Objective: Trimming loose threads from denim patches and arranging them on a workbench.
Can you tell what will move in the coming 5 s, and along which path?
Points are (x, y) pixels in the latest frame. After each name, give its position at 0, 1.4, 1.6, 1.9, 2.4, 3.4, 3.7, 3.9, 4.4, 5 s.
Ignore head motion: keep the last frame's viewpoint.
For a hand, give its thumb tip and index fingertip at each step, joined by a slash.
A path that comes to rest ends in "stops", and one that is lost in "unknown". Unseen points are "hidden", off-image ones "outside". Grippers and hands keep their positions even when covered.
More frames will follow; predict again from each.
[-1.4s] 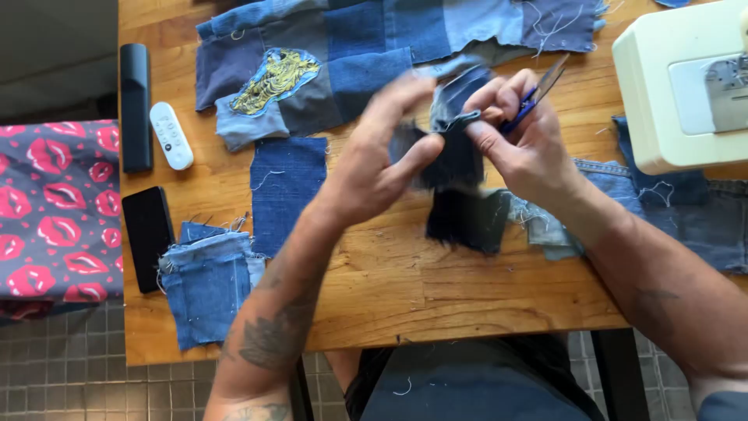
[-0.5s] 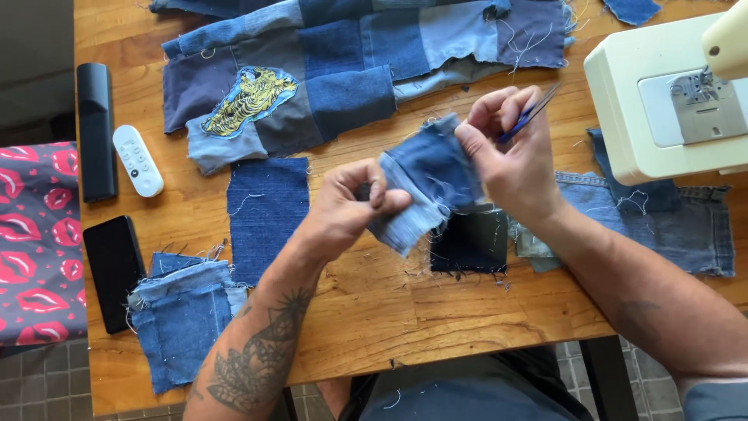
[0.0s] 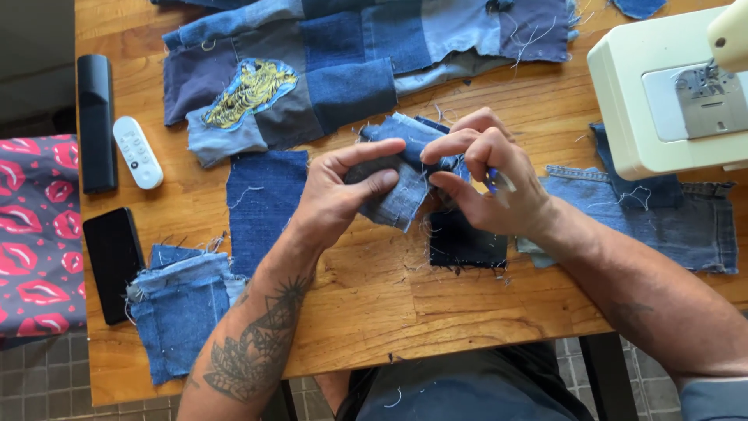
small stitched multi-tone denim piece: (403, 170) (403, 171) (404, 170) (426, 197) (425, 184) (393, 178) (414, 192) (415, 211) (402, 196) (392, 187)
blue-handled thread snips: (494, 179) (514, 173) (485, 191) (526, 138) (497, 125) (532, 151) (521, 161) (514, 174) (495, 104) (434, 158)
left hand: (402, 176)/(399, 141) (416, 190)/(402, 142) (394, 179)/(396, 141) (382, 270)/(426, 183) (398, 167)/(407, 160) (386, 175)/(378, 147) (407, 201)/(405, 170) (412, 180)/(426, 182) (382, 154)/(386, 164) (390, 163)/(374, 150)
right hand: (426, 175)/(475, 182) (451, 151)/(492, 174) (436, 178)/(478, 186) (446, 158)/(492, 163) (449, 141)/(483, 157) (450, 151)/(503, 157) (439, 169)/(493, 168) (433, 181)/(487, 180) (477, 121)/(486, 126) (443, 151)/(455, 164)

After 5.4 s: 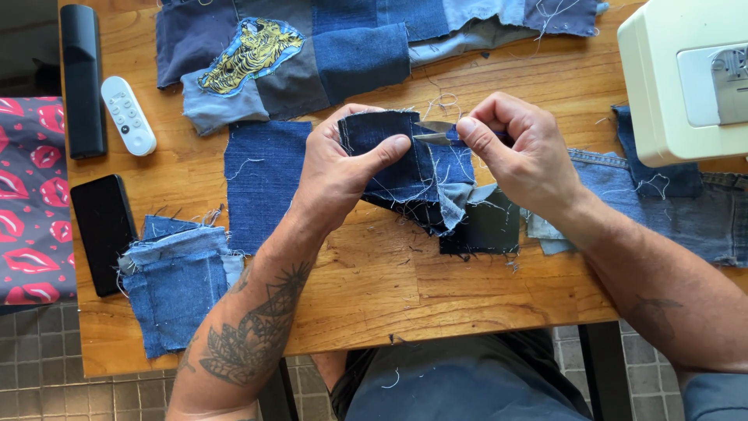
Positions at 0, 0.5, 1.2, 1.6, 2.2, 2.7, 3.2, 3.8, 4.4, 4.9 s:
small stitched multi-tone denim piece: (406, 167) (409, 172) (412, 180) (418, 175) (390, 150) (429, 133) (455, 154) (419, 146) (427, 135) (422, 138)
blue-handled thread snips: (449, 133) (446, 134) (478, 159) (481, 151) (472, 170) (519, 176) (520, 145) (513, 112) (521, 106) (510, 109)
left hand: (407, 141)/(387, 124) (410, 146)/(393, 127) (430, 150)/(424, 149) (422, 147)/(420, 150) (379, 107)/(382, 111) (382, 133)/(390, 143) (426, 180)/(409, 144) (418, 171)/(422, 124) (437, 165)/(429, 100) (430, 178)/(441, 154)
right hand: (458, 126)/(470, 141) (457, 124)/(462, 139) (427, 163)/(440, 151) (440, 147)/(443, 145) (422, 206)/(431, 182) (478, 125)/(468, 126) (478, 144)/(491, 129) (475, 117)/(471, 106) (462, 117)/(479, 111) (456, 126)/(473, 119)

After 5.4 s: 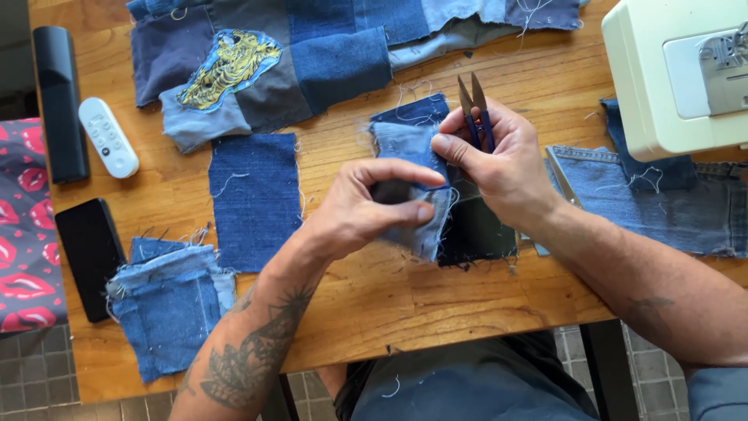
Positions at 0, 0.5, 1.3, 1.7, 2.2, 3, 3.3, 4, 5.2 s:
small stitched multi-tone denim piece: (411, 185) (382, 141) (372, 127) (376, 128) (375, 125) (375, 138) stops
blue-handled thread snips: (477, 116) (462, 132) (441, 156) (445, 154) (450, 152) (425, 152) (423, 156) stops
left hand: (433, 219)/(434, 185) (410, 177)/(408, 150) (403, 161)/(398, 128) (405, 161)/(402, 130) (408, 161)/(401, 127) (400, 174)/(400, 126) stops
right hand: (435, 134)/(446, 123) (442, 134)/(432, 119) (424, 160)/(425, 154) (422, 157)/(425, 159) (420, 149)/(426, 158) (423, 154)/(441, 171) stops

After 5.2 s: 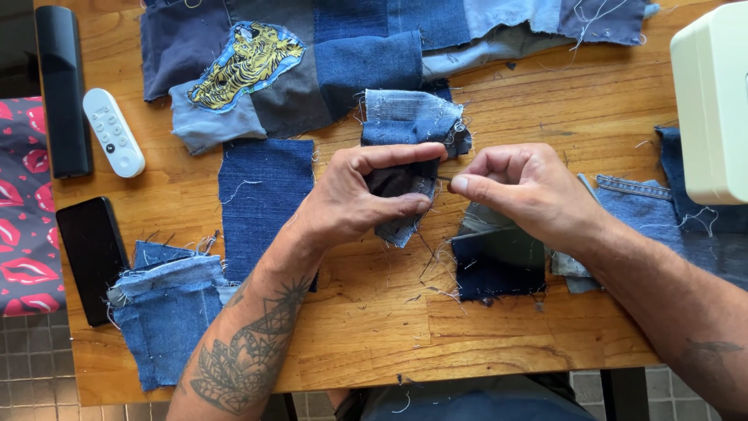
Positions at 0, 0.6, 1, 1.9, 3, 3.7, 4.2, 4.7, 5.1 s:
small stitched multi-tone denim piece: (407, 165) (408, 168) (409, 168) (409, 170) (409, 168) (409, 158) (403, 146) (400, 141) (418, 172)
blue-handled thread snips: (451, 180) (449, 184) (448, 184) (446, 185) (446, 185) (480, 180) (465, 200) (497, 196) (492, 170)
left hand: (430, 205)/(439, 149) (432, 206)/(442, 151) (432, 208)/(443, 152) (434, 210)/(446, 152) (433, 211)/(445, 149) (438, 197)/(439, 129) (430, 177)/(411, 130) (444, 181)/(421, 118) (455, 225)/(452, 153)
right hand: (453, 183)/(469, 201) (451, 184)/(471, 203) (449, 185)/(473, 206) (448, 186)/(468, 206) (448, 185)/(465, 205) (451, 183)/(451, 188) (450, 211)/(444, 205) (461, 186)/(455, 186) (461, 167)/(468, 182)

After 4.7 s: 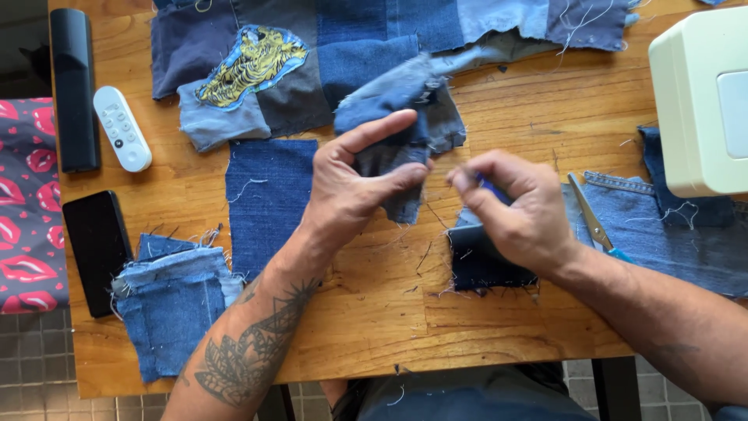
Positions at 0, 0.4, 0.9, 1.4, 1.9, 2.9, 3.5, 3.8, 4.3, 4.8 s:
small stitched multi-tone denim piece: (397, 136) (414, 165) (418, 168) (406, 148) (404, 145) (407, 148) (409, 149) (408, 150) (410, 157) (410, 164)
blue-handled thread snips: (489, 187) (484, 164) (479, 170) (476, 159) (460, 181) stops
left hand: (439, 173)/(417, 114) (449, 215)/(446, 147) (441, 247)/(448, 205) (429, 192)/(424, 158) (426, 174)/(427, 145) (428, 185)/(432, 150) (433, 189)/(438, 147) (432, 188)/(433, 139) (437, 197)/(435, 138) (438, 211)/(436, 136)
right hand: (455, 179)/(449, 178) (455, 161)/(462, 175) (449, 164)/(456, 182) (460, 158)/(458, 144) (443, 183)/(443, 173) (440, 180)/(440, 176) (441, 183)/(441, 183) (444, 182)/(443, 185) (444, 182)/(444, 183) (442, 187)/(443, 190)

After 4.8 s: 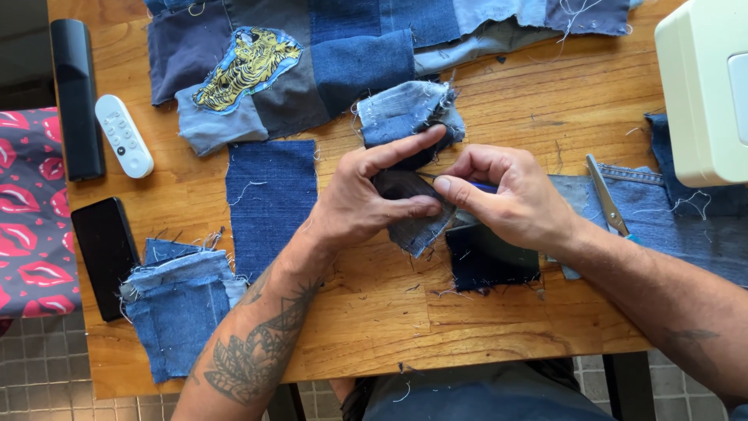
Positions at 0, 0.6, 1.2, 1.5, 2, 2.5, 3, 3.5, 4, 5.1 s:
small stitched multi-tone denim piece: (409, 164) (408, 163) (407, 160) (412, 152) (406, 143) (417, 165) (419, 166) (422, 170) stops
blue-handled thread snips: (463, 184) (458, 179) (467, 184) (475, 165) (457, 175) (441, 184) stops
left hand: (439, 210)/(434, 135) (444, 213)/(436, 128) (446, 206)/(430, 111) (415, 159)/(421, 119) (425, 184)/(418, 144) (430, 201)/(428, 148) (427, 203)/(427, 149) (429, 206)/(431, 149) (430, 209)/(431, 149) (429, 215)/(436, 143)
right hand: (443, 185)/(444, 188) (445, 186)/(445, 185) (436, 187)/(436, 181) (450, 174)/(452, 168) (443, 187)/(440, 182) (447, 183)/(450, 219) (444, 185)/(456, 223) (446, 189)/(450, 220) stops

